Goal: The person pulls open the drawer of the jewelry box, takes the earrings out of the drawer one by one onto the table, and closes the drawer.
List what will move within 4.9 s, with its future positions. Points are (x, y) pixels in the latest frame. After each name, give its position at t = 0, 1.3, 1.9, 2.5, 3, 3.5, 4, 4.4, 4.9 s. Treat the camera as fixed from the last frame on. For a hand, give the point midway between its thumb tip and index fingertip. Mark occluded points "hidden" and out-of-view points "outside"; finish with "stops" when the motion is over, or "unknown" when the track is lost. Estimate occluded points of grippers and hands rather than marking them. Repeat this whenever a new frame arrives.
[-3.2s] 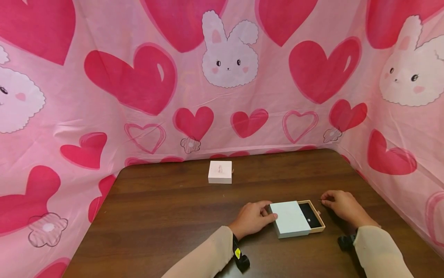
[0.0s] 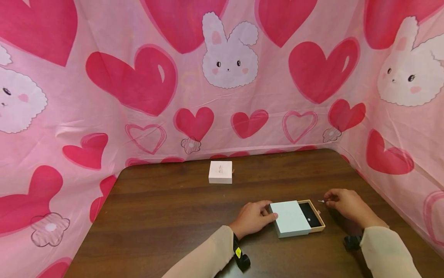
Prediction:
right hand: (329, 205) (323, 211) (319, 213) (315, 215) (312, 219) (311, 221) stops

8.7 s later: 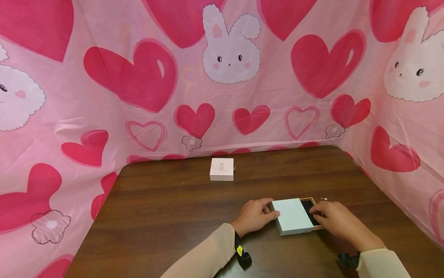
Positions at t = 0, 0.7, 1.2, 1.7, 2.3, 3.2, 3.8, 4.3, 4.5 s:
right hand: (314, 219) (314, 218) (317, 218) (320, 217) (322, 217) (329, 215) (333, 215) stops

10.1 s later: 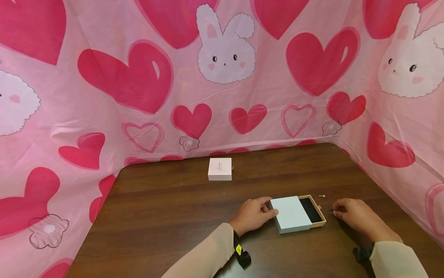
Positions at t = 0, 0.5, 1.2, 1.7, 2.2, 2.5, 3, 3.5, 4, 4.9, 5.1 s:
right hand: (337, 215) (338, 215) (338, 214) (335, 211) (330, 210) (327, 209) (323, 207) (321, 206) (320, 207) (320, 211) (320, 211)

